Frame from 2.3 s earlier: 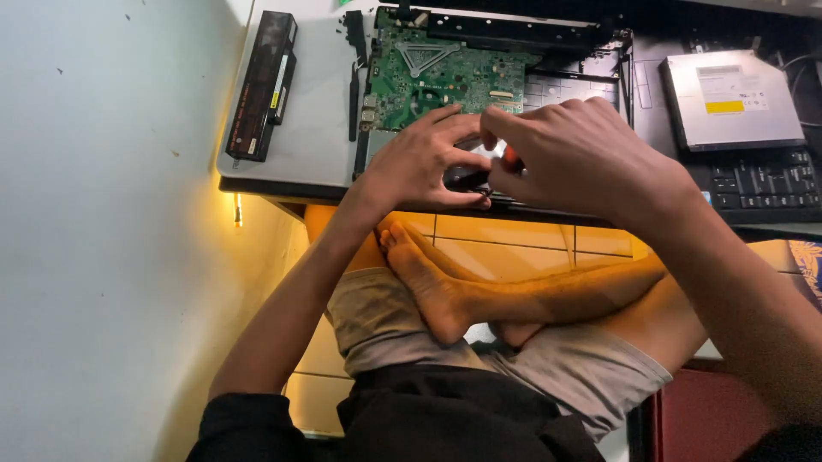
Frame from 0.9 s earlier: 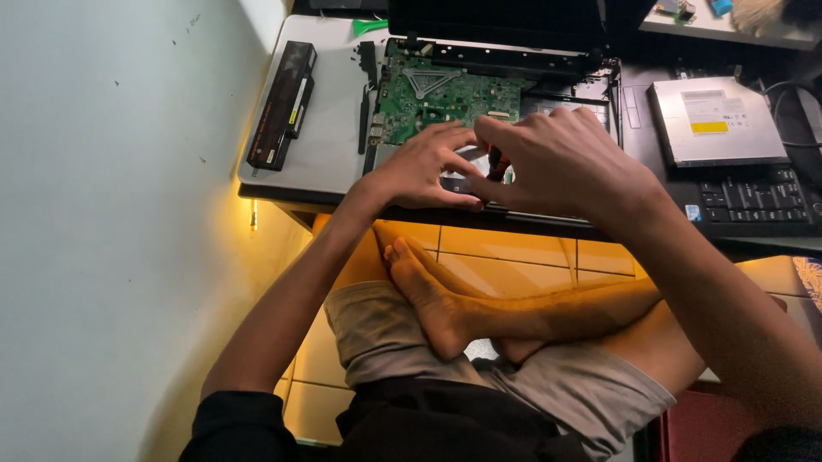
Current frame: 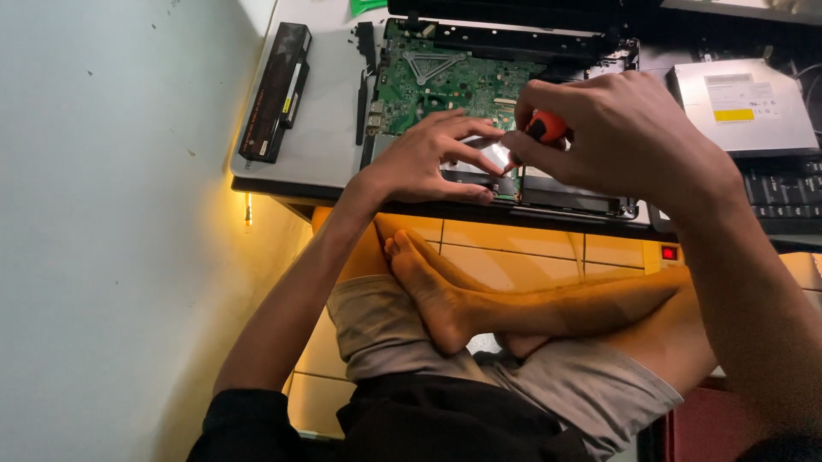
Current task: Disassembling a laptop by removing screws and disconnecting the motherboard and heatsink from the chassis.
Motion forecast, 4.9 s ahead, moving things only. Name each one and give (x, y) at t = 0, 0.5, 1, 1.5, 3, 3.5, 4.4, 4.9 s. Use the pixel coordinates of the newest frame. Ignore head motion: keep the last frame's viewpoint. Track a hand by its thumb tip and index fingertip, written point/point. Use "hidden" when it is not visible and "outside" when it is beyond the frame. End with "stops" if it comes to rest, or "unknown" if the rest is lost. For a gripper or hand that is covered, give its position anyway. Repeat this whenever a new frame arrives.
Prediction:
orange and black screwdriver: (542, 128) (546, 109) (530, 107) (523, 119) (562, 65) stops
flat black plastic cover strip: (365, 41) (365, 41) (365, 41) (365, 41) (365, 41) (366, 55) (331, 41) (351, 43)
small metal screwdriver bit: hidden (486, 136) (483, 137) (480, 152) (515, 85) (510, 81) (514, 85) (511, 88)
tiny black screw: hidden (478, 139) (478, 144) (476, 156) (350, 62) hidden hidden hidden
left hand: (488, 203)/(491, 180) (474, 150)/(475, 146) (477, 149)/(473, 152) (473, 158)/(472, 159) (346, 70)/(343, 64) (364, 72)/(347, 85) (315, 46)/(311, 37) (386, 91)/(378, 89)
right hand: (511, 142)/(538, 123) (535, 108)/(545, 96) (526, 128)/(525, 115) (506, 130)/(516, 110) (550, 42)/(567, 49) (558, 33)/(574, 41) (552, 42)/(568, 46) (550, 41)/(568, 49)

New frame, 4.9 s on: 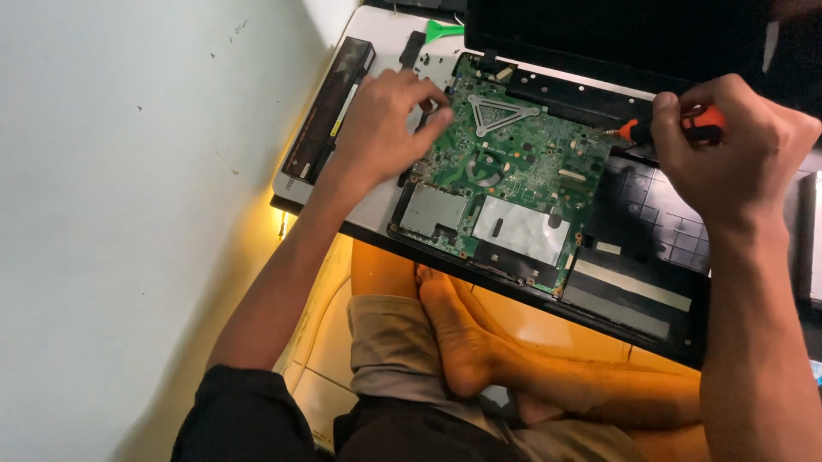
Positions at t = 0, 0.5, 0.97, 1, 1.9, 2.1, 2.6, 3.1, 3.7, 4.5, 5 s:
orange and black screwdriver: (670, 128) (667, 132) (671, 130) (671, 131) (693, 170) (663, 174) (650, 184) (645, 185) (656, 157) (602, 97) (601, 101)
black laptop with exposed motherboard: (575, 146) (575, 146) (575, 146) (575, 146) (601, 161) (602, 165) (597, 164) (597, 166) (602, 166) (588, 147) (586, 149)
small metal screwdriver bit: (602, 133) (599, 138) (603, 136) (604, 136) hidden hidden hidden hidden hidden (539, 93) (534, 96)
left hand: (448, 113)/(440, 107) (442, 241)/(451, 184) (442, 245)/(451, 190) (442, 245)/(452, 190) (521, 50)/outside (525, 82)/outside (520, 111)/outside (519, 100)/(495, 3) (526, 100)/(503, 2) (520, 41)/(527, 43) (517, 41)/(523, 46)
right hand: (674, 89)/(693, 107) (675, 94)/(693, 115) (678, 94)/(697, 113) (677, 94)/(696, 113) (678, 132)/(677, 135) (639, 180)/(659, 164) (632, 190)/(647, 165) (624, 189)/(643, 168) (628, 162)/(635, 147) (590, 102)/(594, 87) (588, 98)/(592, 93)

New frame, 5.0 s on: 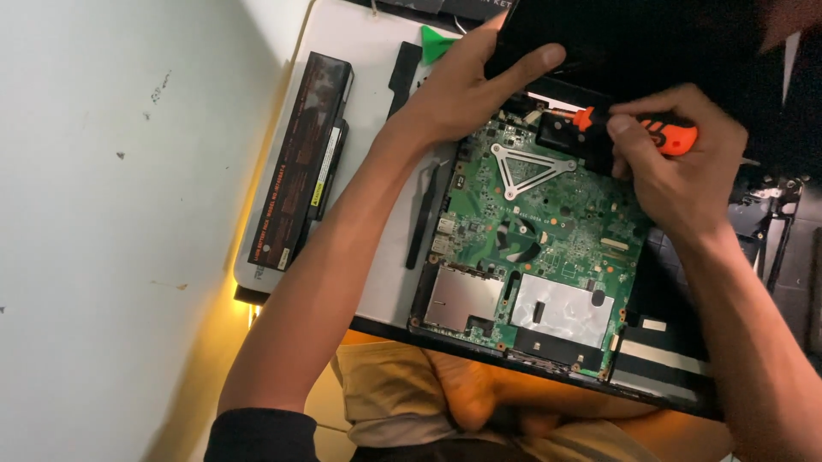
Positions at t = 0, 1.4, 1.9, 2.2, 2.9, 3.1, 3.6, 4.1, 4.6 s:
orange and black screwdriver: (636, 130) (632, 127) (688, 154) (820, 166) outside outside outside outside outside
black laptop with exposed motherboard: (609, 186) (621, 180) (621, 180) (621, 180) (621, 180) (621, 180) (605, 245) (611, 235) (614, 247)
small metal screwdriver bit: (546, 110) (571, 105) (623, 127) (714, 130) outside outside outside outside outside
left hand: (555, 62)/(549, 55) (607, 137)/(615, 110) (598, 117)/(572, 131) (727, 106)/(649, 159) outside outside outside outside outside/(813, 410)
right hand: (618, 123)/(625, 117) (648, 143)/(635, 108) (688, 178)/(667, 146) outside/(779, 121) outside outside outside outside outside

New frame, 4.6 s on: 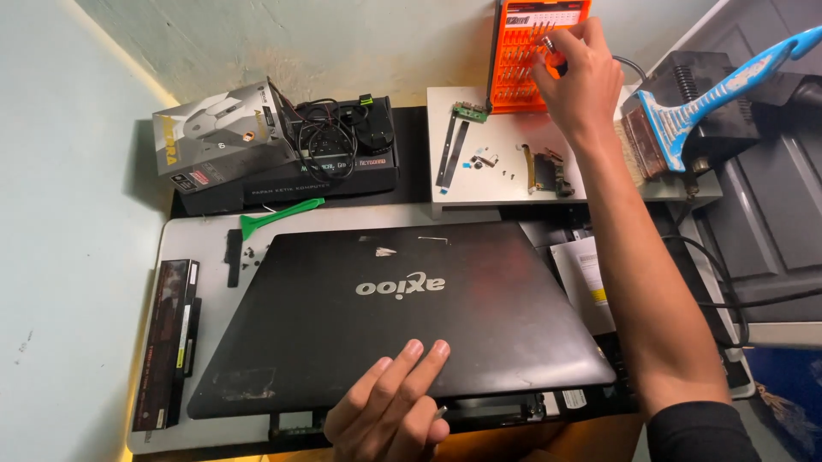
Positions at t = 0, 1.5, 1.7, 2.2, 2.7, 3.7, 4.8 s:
orange and black screwdriver: (554, 55) (553, 58) (581, 63) outside (441, 407) (507, 395) (455, 273)
black laptop with exposed motherboard: (401, 314) (401, 319) (403, 314) (401, 306) (399, 321) (412, 292) (412, 292)
small metal screwdriver bit: (442, 411) (441, 410) (443, 404) (450, 338) (466, 329) (457, 273) hidden
left hand: (450, 418)/(432, 402) (450, 419)/(429, 400) (455, 408)/(433, 395) (445, 337)/(432, 342) (485, 363)/(444, 329) (452, 274)/(452, 283) (408, 278)/(412, 280)
right hand: (542, 59)/(549, 42) (544, 60)/(544, 50) (553, 62)/(559, 56) (677, 432)/(674, 435) (446, 400)/(446, 400) (486, 383)/(477, 359) (430, 277)/(423, 261)

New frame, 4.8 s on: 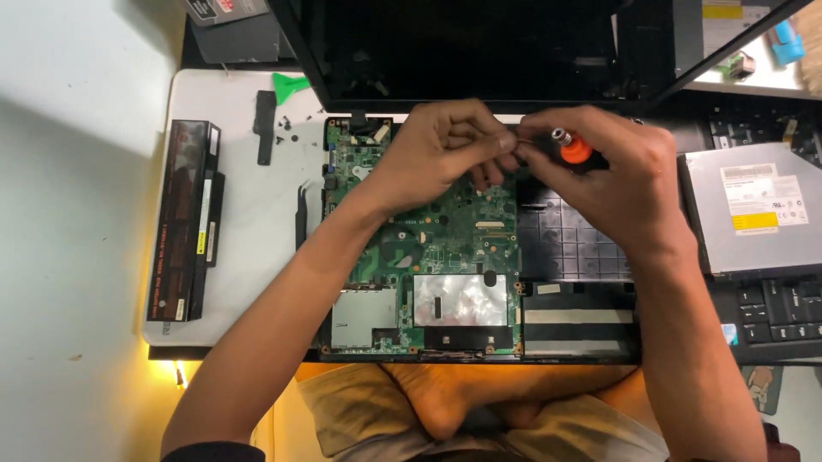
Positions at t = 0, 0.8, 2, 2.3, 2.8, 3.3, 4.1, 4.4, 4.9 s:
orange and black screwdriver: (572, 146) (559, 150) (452, 163) (449, 162) (444, 165) (460, 148) (467, 146) stops
black laptop with exposed motherboard: (485, 180) (485, 180) (467, 196) (466, 194) (457, 194) (454, 196) stops
left hand: (507, 147)/(507, 153) (502, 135)/(500, 131) (311, 73)/(341, 26) (314, 70)/(347, 28) (319, 76)/(359, 68) (322, 78)/(348, 43) (317, 82)/(353, 57) (311, 82)/(354, 70) (316, 84)/(346, 60)
right hand: (528, 153)/(530, 125) (539, 150)/(535, 124) (447, 170)/(430, 139) (445, 171)/(423, 143) (443, 167)/(409, 146) (451, 164)/(446, 132) (447, 148)/(452, 138) (447, 146)/(447, 136) (446, 154)/(450, 139)

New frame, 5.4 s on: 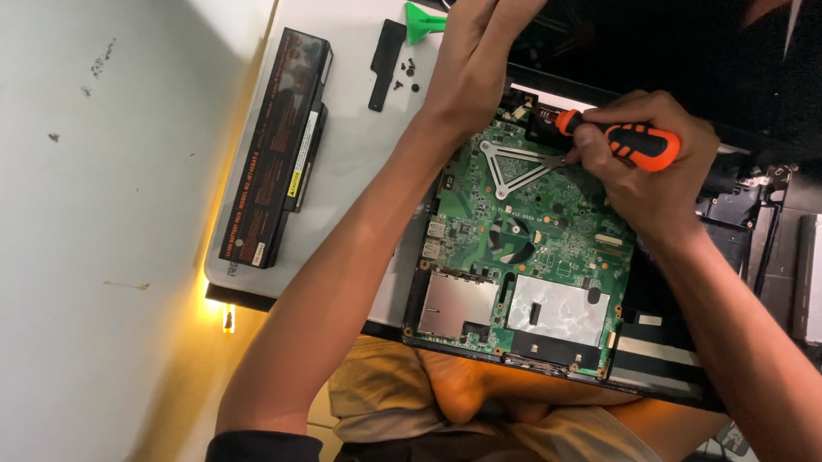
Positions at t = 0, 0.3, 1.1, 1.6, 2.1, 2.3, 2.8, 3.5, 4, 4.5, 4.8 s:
orange and black screwdriver: (619, 137) (619, 137) (564, 192) (536, 200) (538, 202) (643, 148) (644, 135) (639, 130) stops
left hand: outside outside outside/(562, 15) (538, 1)/outside outside (552, 0)/outside (543, 0)/outside (539, 4)/outside (545, 2)/outside outside (539, 2)/outside
right hand: (577, 137)/(600, 122) (576, 138)/(595, 125) (554, 164)/(554, 170) (520, 186)/(526, 188) (521, 192)/(522, 190) (621, 143)/(649, 117) (610, 120)/(635, 117) (607, 117)/(626, 117) stops

